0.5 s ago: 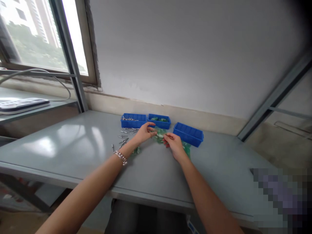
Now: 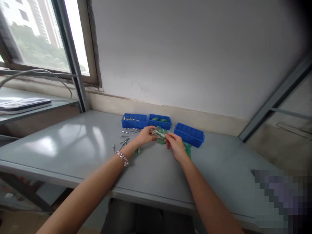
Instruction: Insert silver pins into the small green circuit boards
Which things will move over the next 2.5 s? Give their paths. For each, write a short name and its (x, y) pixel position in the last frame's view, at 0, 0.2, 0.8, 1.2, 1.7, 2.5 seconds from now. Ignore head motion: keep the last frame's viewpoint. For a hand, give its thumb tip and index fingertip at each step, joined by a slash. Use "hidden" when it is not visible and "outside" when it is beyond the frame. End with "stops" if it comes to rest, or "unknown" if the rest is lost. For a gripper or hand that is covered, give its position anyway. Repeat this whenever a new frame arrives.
small green circuit board: (160, 134) (161, 134) (162, 133) (162, 135) (162, 134) (164, 121)
left hand: (159, 137)/(159, 131) (159, 138)/(159, 132) (159, 137)/(159, 135) (156, 135)/(159, 134) (157, 134)/(159, 132) (146, 122)/(146, 121)
right hand: (165, 135)/(165, 136) (165, 134)/(165, 136) (165, 134)/(165, 136) (167, 131)/(164, 136) (164, 137)/(168, 133) (166, 119)/(169, 117)

